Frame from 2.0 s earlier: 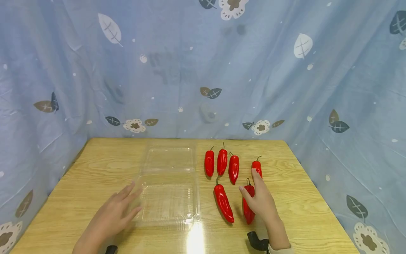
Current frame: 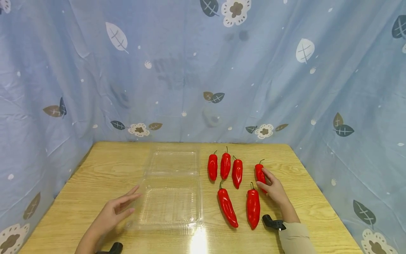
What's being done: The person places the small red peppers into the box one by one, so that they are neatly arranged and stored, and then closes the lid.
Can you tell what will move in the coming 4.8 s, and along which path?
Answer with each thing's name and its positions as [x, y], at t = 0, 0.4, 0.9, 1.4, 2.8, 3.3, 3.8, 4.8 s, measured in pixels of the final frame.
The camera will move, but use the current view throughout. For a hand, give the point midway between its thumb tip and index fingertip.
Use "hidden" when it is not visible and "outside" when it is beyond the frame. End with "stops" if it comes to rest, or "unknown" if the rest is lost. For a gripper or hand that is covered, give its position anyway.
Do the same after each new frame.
red chili pepper: [261, 176] [260, 175] [263, 175] [267, 176] [257, 172] [244, 172] [227, 176] [186, 187]
right hand: [261, 175] [262, 176] [267, 175] [271, 175] [261, 170] [248, 170] [230, 175] [188, 186]

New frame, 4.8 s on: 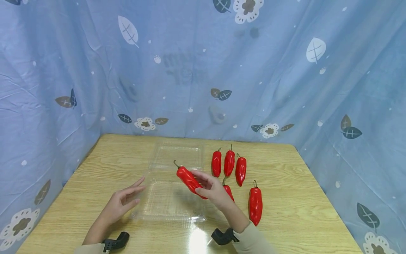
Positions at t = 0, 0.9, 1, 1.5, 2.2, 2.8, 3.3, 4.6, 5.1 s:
red chili pepper: [191, 182] [173, 192] [172, 193] [172, 202] [171, 208] [170, 211] stops
right hand: [193, 181] [175, 192] [174, 193] [172, 203] [171, 209] [170, 212] [168, 205] [209, 182] [240, 185]

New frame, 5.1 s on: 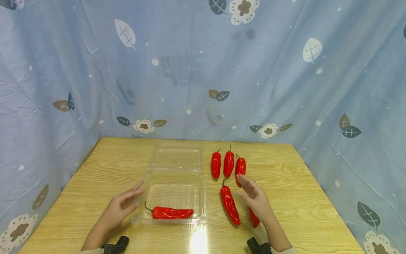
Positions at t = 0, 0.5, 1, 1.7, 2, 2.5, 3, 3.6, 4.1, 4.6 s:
red chili pepper: [254, 214] [254, 214] [255, 206] [261, 207] [261, 207] [263, 206] [263, 204] [258, 202] [248, 200] [234, 197]
right hand: [240, 186] [258, 191] [260, 196] [260, 199] [261, 199] [262, 199] [262, 195] [257, 194] [246, 192] [231, 190]

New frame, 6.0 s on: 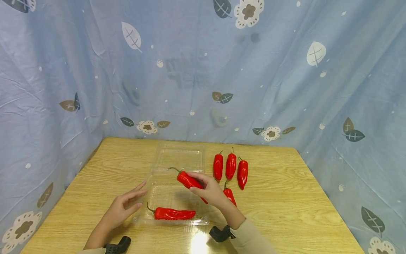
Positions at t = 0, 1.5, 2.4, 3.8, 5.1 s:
red chili pepper: [193, 186] [179, 197] [180, 202] stops
right hand: [189, 183] [173, 198] [173, 204] [172, 191] [217, 189]

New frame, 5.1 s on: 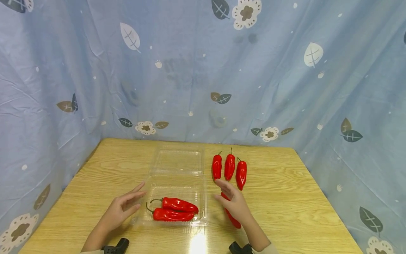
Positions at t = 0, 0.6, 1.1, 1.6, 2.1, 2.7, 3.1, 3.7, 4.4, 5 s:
red chili pepper: [231, 214] [231, 214] [231, 214] [229, 207] [229, 207] [228, 207] [228, 207] [228, 206] [228, 204] [227, 200]
right hand: [216, 189] [229, 195] [232, 200] [231, 205] [229, 206] [228, 206] [227, 206] [228, 205] [229, 204] [227, 198]

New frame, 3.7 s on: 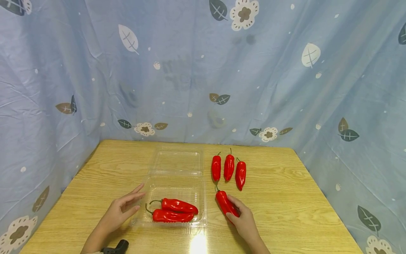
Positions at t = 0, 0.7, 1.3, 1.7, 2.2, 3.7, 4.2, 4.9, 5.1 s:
red chili pepper: [227, 206] [227, 205] [226, 200] [222, 192] [215, 183] [182, 186] [179, 190] stops
right hand: [228, 206] [228, 204] [227, 198] [223, 191] [215, 182] [181, 185] [177, 190] stops

